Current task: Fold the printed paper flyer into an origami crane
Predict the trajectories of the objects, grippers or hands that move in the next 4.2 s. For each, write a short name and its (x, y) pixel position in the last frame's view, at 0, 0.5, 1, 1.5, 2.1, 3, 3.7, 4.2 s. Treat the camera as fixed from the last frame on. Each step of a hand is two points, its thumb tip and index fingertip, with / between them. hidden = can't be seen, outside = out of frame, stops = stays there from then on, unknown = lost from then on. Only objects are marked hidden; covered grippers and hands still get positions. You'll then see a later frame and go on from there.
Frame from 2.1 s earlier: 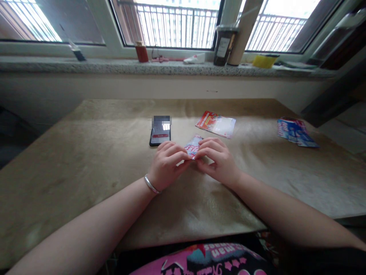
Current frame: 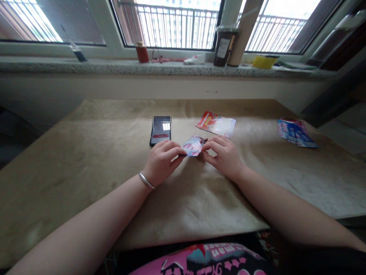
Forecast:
colorful folded paper flyer: (194, 147) (193, 146) (193, 144) (192, 144) (191, 149) (186, 154) stops
left hand: (185, 155)/(186, 155) (184, 153)/(185, 153) (178, 148)/(181, 147) (177, 151)/(184, 150) (181, 160)/(192, 158) (181, 156)/(178, 157) (188, 173)/(196, 168) (187, 175)/(195, 176)
right hand: (203, 150)/(203, 152) (204, 150)/(203, 153) (203, 151)/(202, 153) (201, 152)/(200, 153) (201, 155)/(199, 157) (203, 160)/(200, 162) (206, 158)/(201, 159) (204, 162)/(199, 164)

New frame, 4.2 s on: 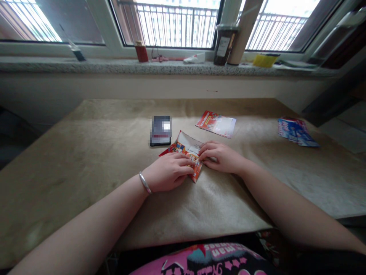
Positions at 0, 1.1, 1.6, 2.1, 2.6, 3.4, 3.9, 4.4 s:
left hand: (188, 175)/(196, 176) (187, 176)/(197, 168) (188, 175)/(199, 165) (187, 175)/(198, 165) (187, 175)/(198, 165) (189, 181)/(202, 170) (189, 181)/(201, 166) (191, 177)/(196, 159)
right hand: (205, 162)/(200, 164) (199, 155)/(198, 156) (204, 155)/(201, 156) (201, 153)/(200, 154) (200, 149)/(199, 148) (202, 146)/(202, 144) (202, 145)/(202, 145) (202, 147)/(202, 138)

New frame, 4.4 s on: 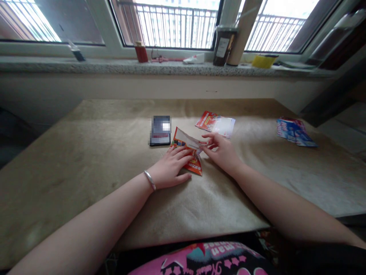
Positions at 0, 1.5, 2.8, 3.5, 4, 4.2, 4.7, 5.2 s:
left hand: (191, 176)/(196, 158) (187, 167)/(187, 150) (185, 155)/(187, 153) (192, 158)/(189, 153) (189, 154)/(187, 154) (189, 154)/(187, 154) stops
right hand: (202, 147)/(202, 138) (202, 151)/(201, 150) (199, 159)/(194, 155) (198, 154)/(198, 155) (198, 155)/(197, 155) (198, 153)/(197, 154) (200, 153)/(199, 154) (198, 156)/(196, 154)

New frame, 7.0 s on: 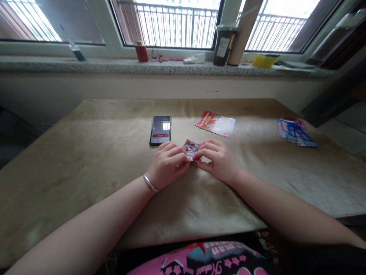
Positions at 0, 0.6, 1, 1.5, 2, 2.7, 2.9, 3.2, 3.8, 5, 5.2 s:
left hand: (191, 160)/(188, 163) (191, 160)/(188, 163) (189, 160)/(188, 163) (190, 159)/(188, 163) (188, 157)/(188, 158) (180, 154)/(184, 156) (180, 157)/(185, 158) (179, 159)/(185, 156) (181, 151)/(181, 139) (193, 177)/(196, 166) (191, 169)/(196, 169)
right hand: (195, 159)/(194, 161) (196, 156)/(195, 158) (198, 156)/(197, 158) (198, 155)/(198, 157) (203, 152)/(201, 152) (204, 151)/(201, 145) (203, 153)/(200, 144) (204, 153)/(199, 142) (206, 150)/(200, 139) (202, 157)/(205, 156) (201, 158)/(204, 157)

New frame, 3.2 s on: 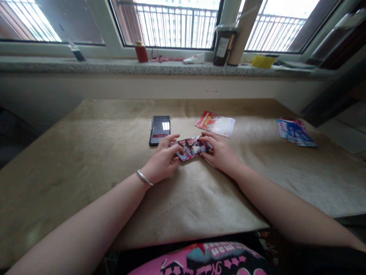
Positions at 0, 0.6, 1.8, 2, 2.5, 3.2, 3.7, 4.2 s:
left hand: (177, 158)/(184, 155) (179, 150)/(179, 138) (191, 176)/(194, 165) (189, 168)/(194, 168) (189, 168)/(195, 166) (184, 164)/(187, 144) (179, 159)/(178, 142) (179, 156)/(181, 148)
right hand: (202, 152)/(198, 141) (205, 149)/(199, 138) (200, 156)/(203, 155) (199, 157)/(203, 156) (197, 156)/(198, 148) (198, 156)/(197, 140) (199, 156)/(197, 141) (198, 155)/(196, 146)

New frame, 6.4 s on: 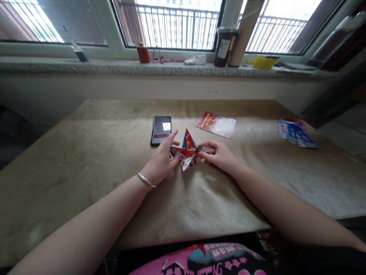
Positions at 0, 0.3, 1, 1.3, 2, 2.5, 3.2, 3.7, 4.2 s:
colorful folded paper flyer: (188, 152) (187, 153) (191, 151) (192, 151) (191, 143) (191, 142) (190, 139) (188, 141) (188, 142)
left hand: (178, 156)/(177, 131) (180, 156)/(172, 127) (182, 158)/(186, 144) (185, 156)/(186, 145) (181, 150)/(178, 142) (182, 146)/(177, 142) (177, 143)/(175, 140) (185, 147)/(181, 142) (184, 148)/(180, 147)
right hand: (198, 155)/(197, 148) (197, 155)/(196, 148) (199, 151)/(198, 148) (198, 151)/(198, 149) (201, 143)/(202, 141) (203, 141)/(200, 142) (199, 144)/(199, 144) (198, 144)/(198, 143) (198, 145)/(200, 145)

